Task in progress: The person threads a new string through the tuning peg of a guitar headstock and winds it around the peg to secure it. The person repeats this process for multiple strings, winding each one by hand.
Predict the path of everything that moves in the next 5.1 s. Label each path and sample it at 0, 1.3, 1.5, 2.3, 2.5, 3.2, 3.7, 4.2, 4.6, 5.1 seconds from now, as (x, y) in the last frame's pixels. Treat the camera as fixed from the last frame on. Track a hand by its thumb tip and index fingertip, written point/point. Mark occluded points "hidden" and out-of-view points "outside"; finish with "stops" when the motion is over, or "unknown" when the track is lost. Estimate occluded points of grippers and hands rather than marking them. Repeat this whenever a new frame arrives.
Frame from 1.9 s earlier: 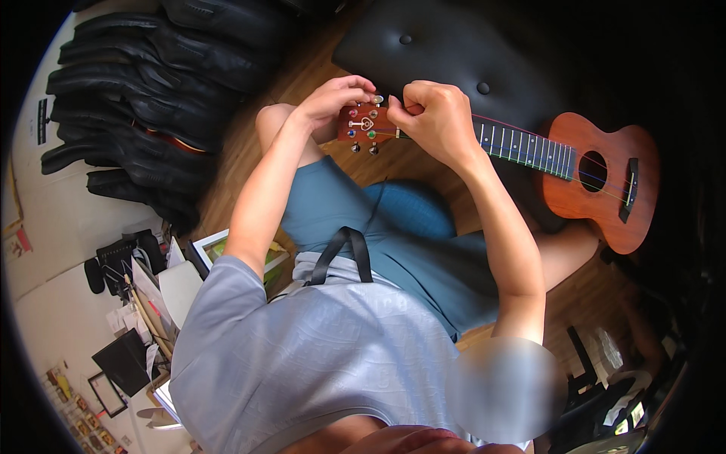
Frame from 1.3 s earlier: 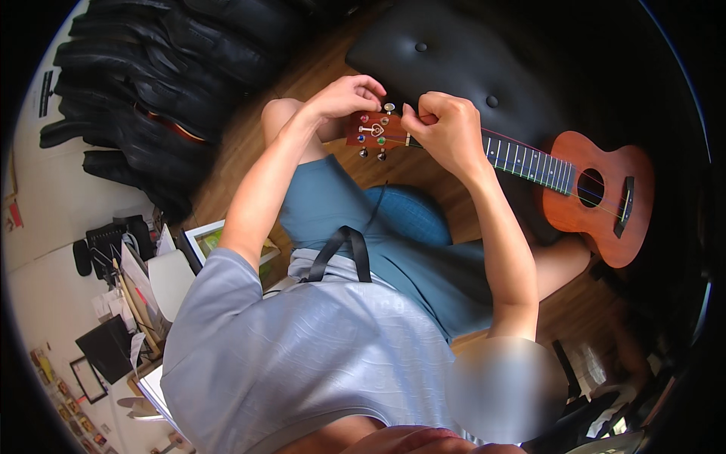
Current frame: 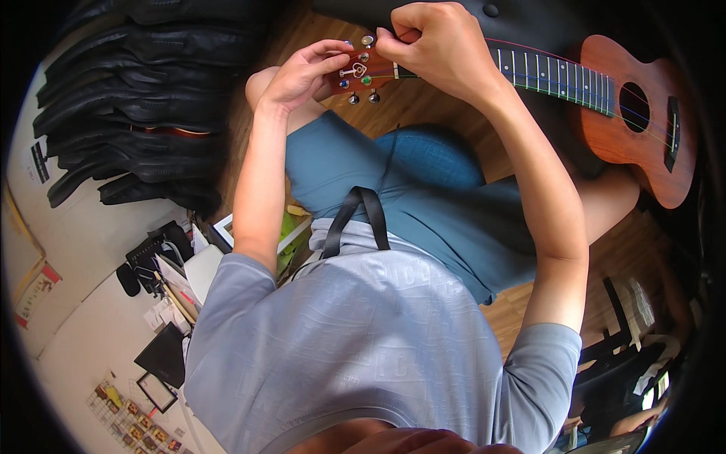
red ukulele string: (520, 47) (513, 44) (515, 43) (517, 44) (516, 44) (535, 52) stops
silver tuning peg: (347, 45) (346, 41) (347, 40) (349, 39) (352, 41) (355, 35) (367, 38) (360, 38) stops
left hand: (341, 58)/(350, 47) (348, 35)/(359, 30) (336, 34)/(350, 29) (338, 34)/(348, 30) (344, 33)/(353, 29) (355, 26)/(363, 23) (366, 32)/(368, 28) (357, 32)/(362, 28) (368, 35)/(367, 31) (352, 31)/(357, 28)
right hand: (377, 31)/(403, 40) (383, 26)/(415, 36) (382, 26)/(419, 36) (385, 26)/(420, 35) (387, 24)/(424, 34) (404, 26)/(460, 37) (419, 20)/(473, 37) stops

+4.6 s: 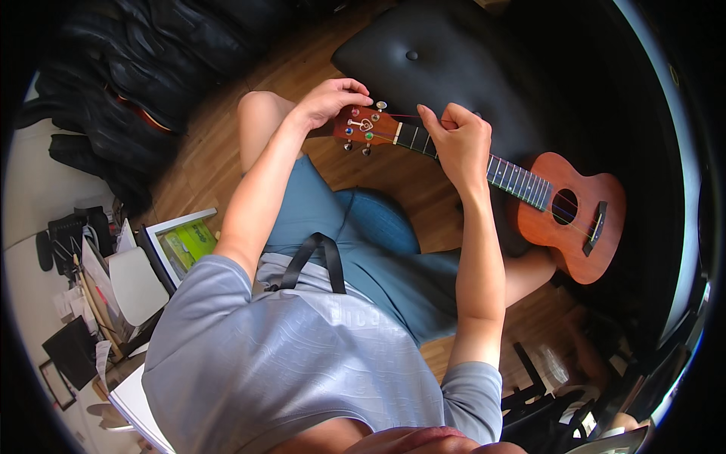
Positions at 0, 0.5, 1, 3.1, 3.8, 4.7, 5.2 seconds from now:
left hand: (368, 99)/(367, 95) (359, 92)/(362, 90) (366, 100)/(364, 96) (356, 89)/(363, 90) (361, 87)/(364, 89) (357, 86)/(363, 88) (369, 95)/(363, 89)

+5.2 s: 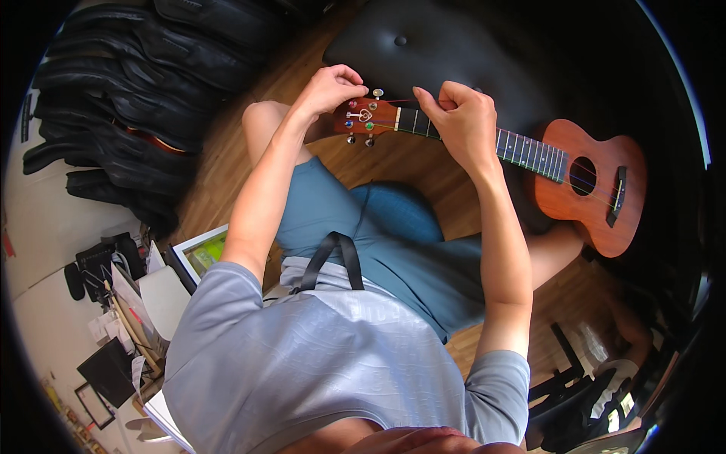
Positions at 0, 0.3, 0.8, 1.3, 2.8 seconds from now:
left hand: (367, 89)/(360, 84) (350, 79)/(358, 80) (365, 91)/(359, 83) (349, 80)/(359, 81) (368, 87)/(363, 85)

